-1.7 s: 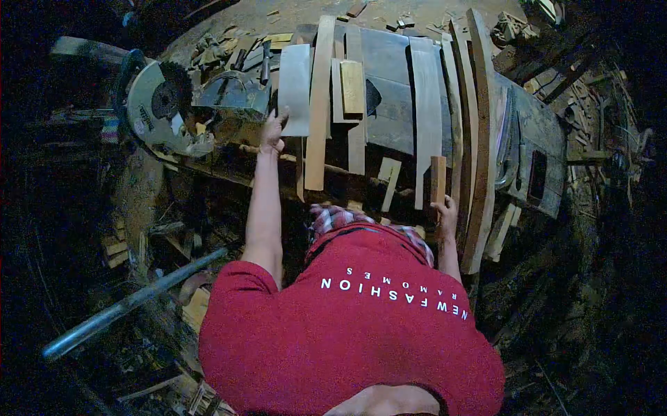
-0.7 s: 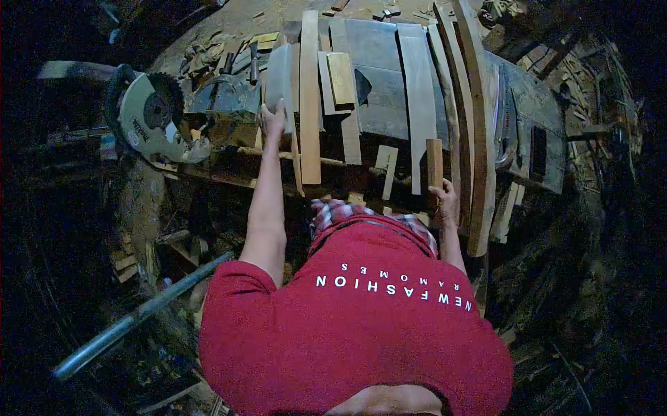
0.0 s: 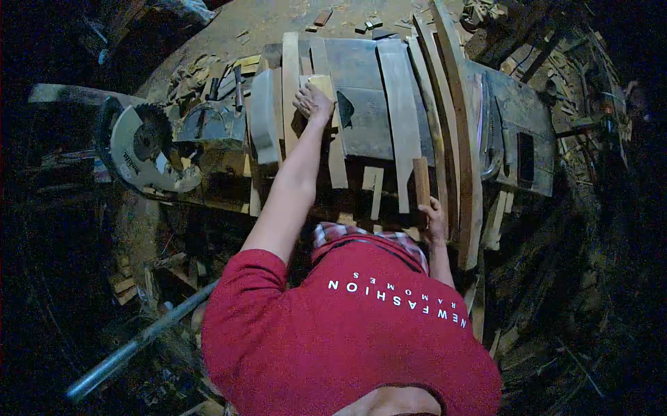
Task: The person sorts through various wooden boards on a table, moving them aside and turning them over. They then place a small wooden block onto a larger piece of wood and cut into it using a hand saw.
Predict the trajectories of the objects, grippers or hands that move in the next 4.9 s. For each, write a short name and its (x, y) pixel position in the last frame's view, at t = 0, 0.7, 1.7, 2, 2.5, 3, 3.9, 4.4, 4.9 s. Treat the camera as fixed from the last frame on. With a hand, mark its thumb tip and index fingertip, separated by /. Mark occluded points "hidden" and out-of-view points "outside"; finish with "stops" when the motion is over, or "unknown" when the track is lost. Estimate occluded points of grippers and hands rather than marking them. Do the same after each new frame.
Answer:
short yellow wood block: (324, 96) (351, 99) (298, 111) (290, 108) (287, 111) (287, 111) (287, 111) hidden hidden
long thin grey board: (403, 119) (403, 119) (403, 119) (403, 119) (403, 119) (386, 117) (263, 119) (289, 116) (288, 114)
small reddish-brown wood block: (422, 185) (422, 187) (422, 184) (423, 185) (422, 184) (402, 183) (404, 178) (407, 174) (481, 174)
left hand: (329, 98)/(308, 87) (352, 105)/(340, 93) (291, 97)/(293, 94) (277, 97)/(270, 89) (405, 164)/(399, 168) (379, 134)/(375, 139) (258, 128)/(260, 142) (281, 131)/(277, 135) (287, 140)/(276, 137)
right hand: (421, 206)/(425, 198) (422, 206)/(425, 198) (423, 205)/(425, 196) (422, 202)/(422, 194) (423, 205)/(424, 197) (408, 206)/(406, 197) (412, 201)/(409, 195) (414, 197)/(411, 190) (483, 194)/(470, 181)

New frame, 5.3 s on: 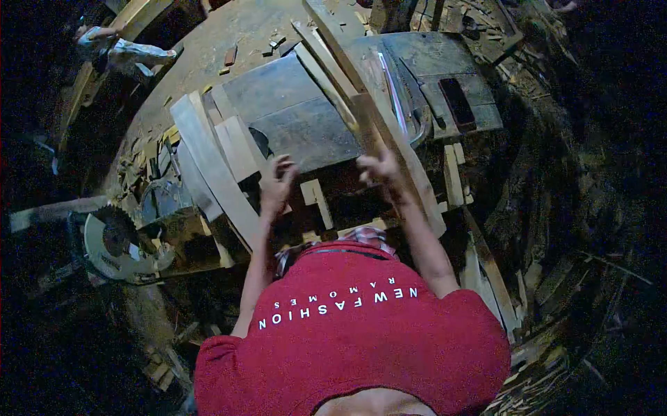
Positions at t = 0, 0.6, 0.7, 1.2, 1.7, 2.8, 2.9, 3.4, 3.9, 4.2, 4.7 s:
small reddish-brown wood block: (368, 130) (289, 180) (295, 182) (305, 186) (298, 178) (294, 174) (294, 176) (287, 145) (283, 139) (282, 140) (280, 144)
long thick brown beam: (384, 120) (384, 120) (384, 120) (384, 120) (384, 120) (384, 120) (384, 120) (384, 120) (372, 103) (366, 110) (270, 120)
left hand: (293, 168)/(286, 156) (293, 170)/(299, 168) (300, 172)/(305, 173) (307, 175)/(311, 180) (302, 174)/(307, 173) (295, 171)/(292, 174) (297, 169)/(294, 174) (297, 140)/(269, 141) (292, 140)/(268, 132) (294, 142)/(265, 134) (264, 134)/(281, 141)
right hand: (361, 160)/(363, 147) (405, 133)/(404, 130) (422, 126)/(424, 125) (419, 128)/(433, 119) (425, 124)/(424, 125) (428, 140)/(428, 137) (434, 143)/(434, 138) (417, 148)/(426, 142) (376, 128)/(393, 114) (374, 132)/(379, 126) (276, 134)/(289, 117)

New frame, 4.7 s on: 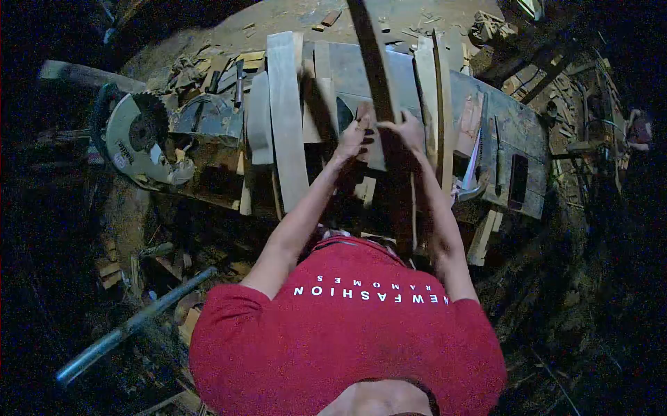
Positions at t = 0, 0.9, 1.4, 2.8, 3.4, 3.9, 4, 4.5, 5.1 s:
long thick brown beam: (386, 109) (329, 124) (328, 130) (328, 106) (326, 96) (326, 96) (326, 96) (344, 123) (345, 123)
long narrow tan slat: (446, 130) (446, 130) (444, 143) (321, 116) (308, 107) (315, 116) (320, 117) (328, 125) (328, 125)
pale tapered plank: (428, 120) (428, 120) (428, 120) (428, 120) (428, 120) (428, 120) (428, 120) (445, 143) (438, 145)
dark sandpaper sheet: (345, 114) (345, 114) (345, 114) hidden (342, 109) (380, 131) (404, 165) (427, 247) (427, 261)
left hand: (365, 116)/(370, 130) (345, 180)/(329, 153) (361, 183)/(350, 150) (345, 122)/(323, 91) (320, 100)/(295, 81) (323, 114)/(309, 93) (328, 117)/(314, 97) (360, 156)/(355, 133) (437, 171)/(433, 154)
right hand: (377, 123)/(394, 114) (414, 147)/(434, 135) (435, 172)/(449, 171) (340, 149)/(346, 139) (350, 107)/(354, 101) (400, 127)/(398, 120) (424, 150)/(420, 148) (429, 223)/(448, 214) (415, 224)/(423, 210)

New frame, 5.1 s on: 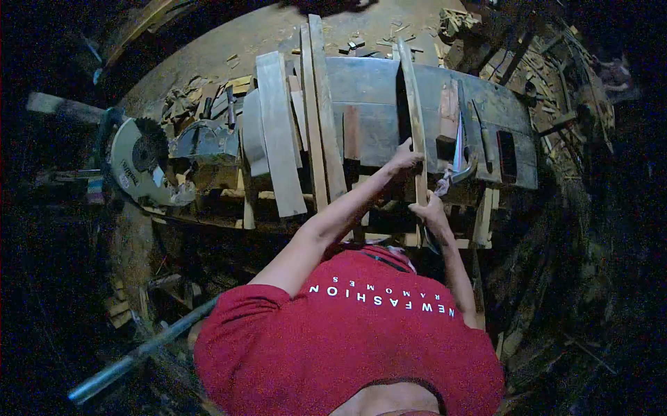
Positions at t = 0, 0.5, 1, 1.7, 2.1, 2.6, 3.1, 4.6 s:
small reddish-brown wood block: (351, 133) (351, 133) (351, 133) (353, 129) (377, 134) (400, 145) (400, 145) (449, 134)
pale tapered plank: (415, 120) (316, 93) (296, 116) (298, 127) (296, 125) (295, 124) (294, 125) (292, 117)
dark sandpaper sheet: (430, 239) (348, 206) (330, 212) hidden hidden hidden (438, 154) (447, 168)
large rough reddish wood chunk: (448, 112) (448, 112) (448, 112) (448, 112) (448, 112) (452, 108) (438, 105) (407, 111)
left hand: (425, 155)/(418, 141) (326, 118)/(319, 106) (303, 138)/(286, 124) (310, 160)/(286, 139) stops
right hand: (412, 205)/(418, 192) (323, 177)/(339, 161) (303, 187)/(323, 179) (346, 141)/(364, 134) (374, 145)/(389, 137) (436, 123)/(460, 117) (429, 121)/(439, 113) (444, 139)/(455, 142)

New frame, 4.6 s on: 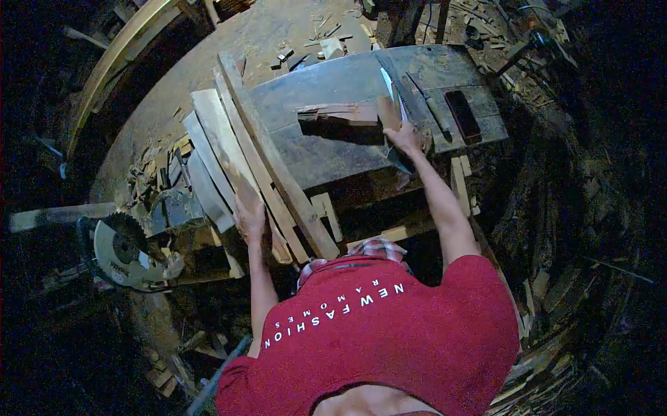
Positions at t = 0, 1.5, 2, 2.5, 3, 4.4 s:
dark sandpaper sheet: (398, 158) (394, 149) hidden hidden hidden (423, 183)
curved-handle hand saw: (411, 104) (411, 104) (425, 105) (426, 97) (423, 94) (418, 99)
shiny steel ruler: (394, 94) (394, 94) (405, 92) (406, 91) (407, 87) (422, 95)
right hand: (384, 129)/(399, 127) (383, 120)/(398, 111) (415, 121)/(426, 109) (422, 106)/(446, 95) (414, 104)/(442, 92) (423, 148)/(431, 132)

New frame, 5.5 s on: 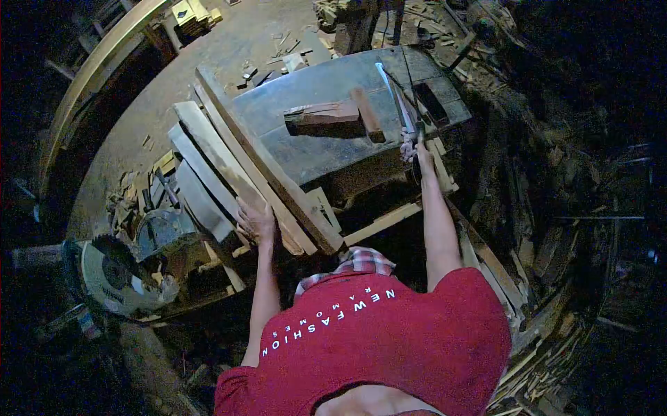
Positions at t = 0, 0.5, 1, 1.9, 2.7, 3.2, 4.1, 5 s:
dark sandpaper sheet: (414, 172) (420, 171) (431, 158) (457, 133) (427, 173) (425, 178) (430, 189) (428, 184)
black smartphone in red case: (431, 104) (431, 104) (431, 104) (471, 83) (475, 65) stops
right hand: (418, 138)/(418, 143) (423, 145)/(422, 148) (430, 124)/(434, 126) (448, 112)/(460, 108) (415, 143)/(420, 137) (411, 145)/(412, 142) (420, 158)/(422, 155) (418, 152)/(421, 147)

